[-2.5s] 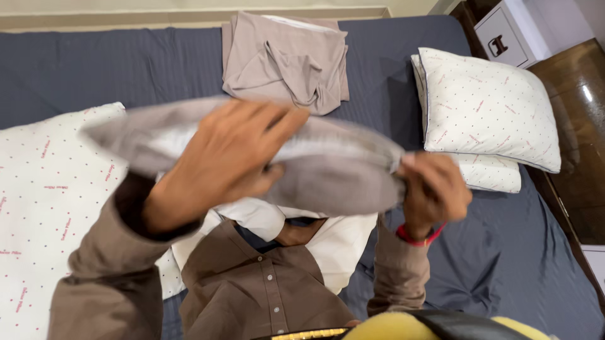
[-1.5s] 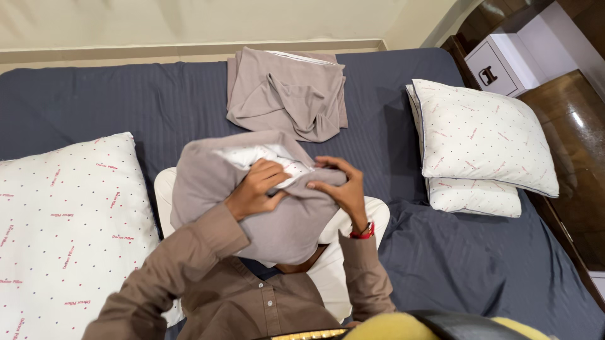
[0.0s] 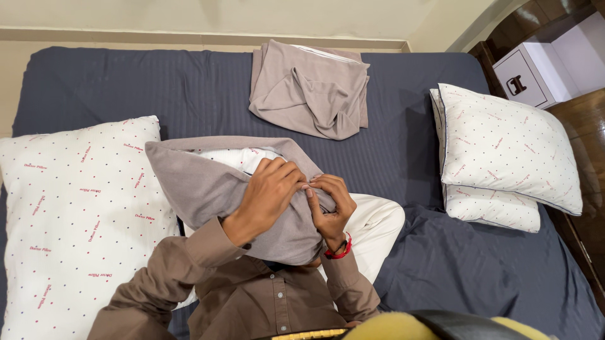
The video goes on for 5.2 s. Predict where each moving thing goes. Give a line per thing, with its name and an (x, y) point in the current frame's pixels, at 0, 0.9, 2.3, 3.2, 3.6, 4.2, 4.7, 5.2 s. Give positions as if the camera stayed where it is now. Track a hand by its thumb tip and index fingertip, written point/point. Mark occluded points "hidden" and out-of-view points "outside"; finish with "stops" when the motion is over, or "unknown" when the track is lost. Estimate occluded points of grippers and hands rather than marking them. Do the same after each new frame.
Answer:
pillow in taupe pillowcase: (248, 196) (253, 195) (274, 197) (262, 198) (284, 196) (309, 165) (283, 139) (287, 133)
left hand: (306, 186)/(302, 180) (289, 165)/(287, 170) (252, 156)/(249, 158) (186, 137)/(185, 140) (232, 209)/(227, 143) (280, 167)/(286, 151) (283, 167)/(278, 154) (217, 103)/(206, 110)
right hand: (308, 187)/(313, 184) (338, 186)/(337, 176) (258, 164)/(260, 156) (262, 170)/(266, 163) (290, 184)/(310, 146) (400, 174)/(401, 172) (394, 183)/(390, 178) (363, 140)/(366, 155)

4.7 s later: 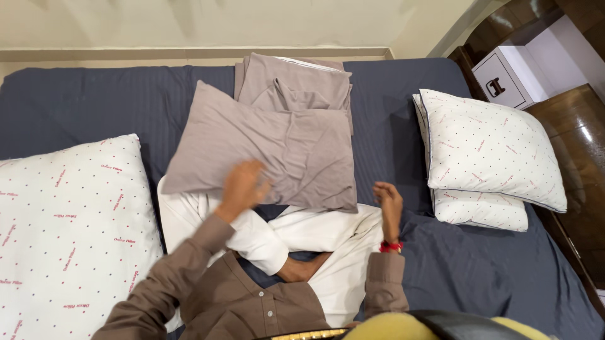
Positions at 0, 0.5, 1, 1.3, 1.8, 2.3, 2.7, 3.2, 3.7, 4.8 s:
pillow in taupe pillowcase: (267, 153) (272, 145) (292, 134) (296, 133) (290, 140) (289, 134) (289, 134) (293, 130) (298, 131) (294, 140)
left hand: (268, 181)/(263, 168) (199, 120)/(189, 127) (215, 120)/(211, 119) (232, 82)/(225, 83) (226, 63)/(224, 70) (219, 62)/(214, 74) (215, 75)/(213, 84) (219, 132)/(209, 135) (210, 133)/(201, 138) (271, 128)/(278, 115)
right hand: (381, 189)/(377, 184) (348, 148)/(353, 162) (373, 155)/(378, 157) (374, 115)/(381, 117) (374, 101)/(374, 107) (383, 108)/(379, 121) (380, 110)/(379, 120) (369, 148)/(366, 160) (374, 165)/(374, 169) (332, 147)/(338, 125)

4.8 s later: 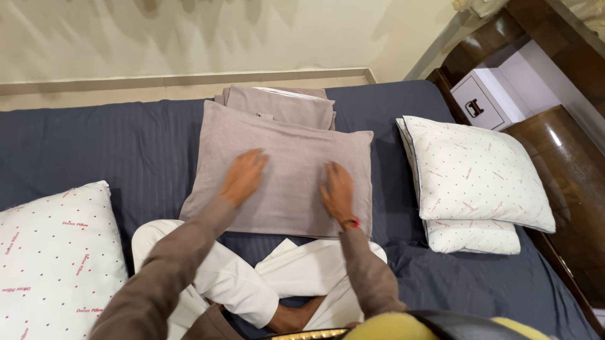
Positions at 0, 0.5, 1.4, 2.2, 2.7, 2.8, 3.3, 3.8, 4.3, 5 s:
left hand: (259, 170)/(265, 157) (260, 158)/(244, 130) (270, 142)/(258, 123) (256, 158)/(241, 132) (256, 162)/(240, 136) (246, 169)/(231, 144) (237, 178)/(217, 156) (238, 176)/(213, 155) (279, 192)/(271, 163) (291, 171)/(278, 145)
right hand: (323, 186)/(327, 164) (317, 163)/(332, 145) (333, 150)/(347, 141) (307, 164)/(323, 145) (309, 171)/(327, 152) (313, 175)/(331, 157) (317, 187)/(335, 166) (317, 188)/(336, 167) (324, 195)/(346, 176) (310, 182)/(330, 156)

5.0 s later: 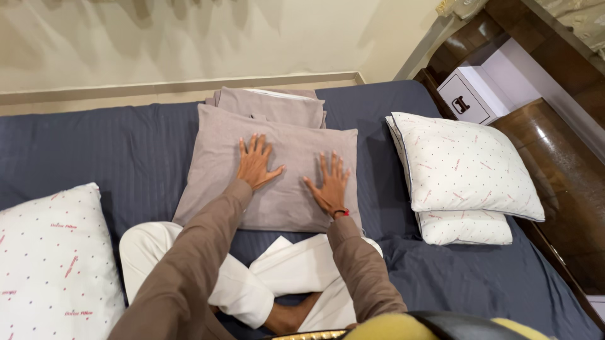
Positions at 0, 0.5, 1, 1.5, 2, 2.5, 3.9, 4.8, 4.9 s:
left hand: (283, 169)/(270, 145) (287, 165)/(277, 138) (273, 163)/(260, 134) (270, 159)/(256, 128) (256, 146)/(240, 124) (249, 140)/(235, 126) (248, 144)/(226, 119) (278, 161)/(277, 142) (276, 162)/(276, 142)
right hand: (303, 180)/(322, 154) (290, 167)/(305, 145) (304, 154)/(313, 147) (303, 155)/(316, 136) (308, 159)/(328, 140) (318, 148)/(331, 146) (289, 148)/(294, 137) (273, 164)/(283, 141) (273, 167)/(285, 142)

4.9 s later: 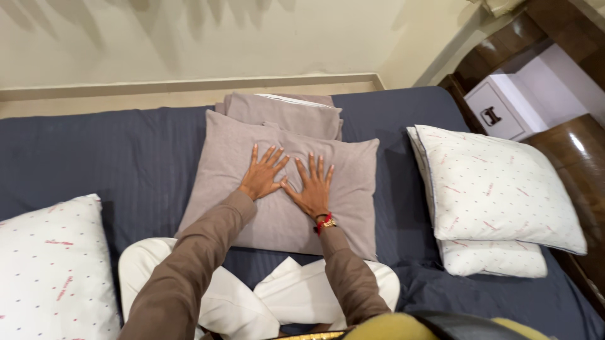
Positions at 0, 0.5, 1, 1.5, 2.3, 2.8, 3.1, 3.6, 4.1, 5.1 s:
left hand: (287, 179)/(288, 156) (275, 178)/(270, 149) (261, 201)/(252, 163) (264, 196)/(253, 156) (244, 206)/(233, 173) (216, 220)/(198, 195) (218, 214)/(198, 204) (218, 213)/(195, 200) (252, 248)/(255, 204) (305, 243)/(312, 203)
right hand: (283, 186)/(297, 158) (287, 186)/(302, 159) (315, 205)/(339, 176) (316, 200)/(339, 172) (334, 216)/(356, 187) (357, 227)/(387, 208) (359, 219)/(381, 220) (359, 216)/(379, 218) (323, 236)/(339, 202) (310, 239)/(319, 205)

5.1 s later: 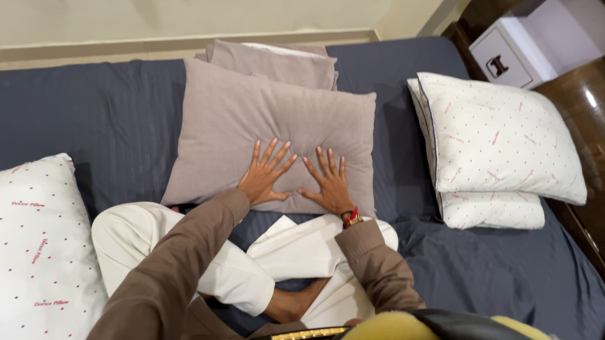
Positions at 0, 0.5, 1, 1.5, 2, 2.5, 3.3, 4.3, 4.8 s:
left hand: (292, 196)/(297, 156) (276, 173)/(275, 131) (275, 164)/(268, 123) (276, 164)/(266, 121) (265, 119)/(248, 87) (262, 117)/(245, 89) (250, 104)/(229, 83) (234, 122)/(218, 96) (238, 124)/(221, 96)
right hand: (297, 192)/(304, 159) (298, 197)/(305, 166) (289, 155)/(298, 125) (280, 132)/(290, 107) (282, 128)/(293, 102) (307, 117)/(323, 100) (322, 115)/(342, 101) (329, 156)/(355, 134) (328, 148)/(352, 126)

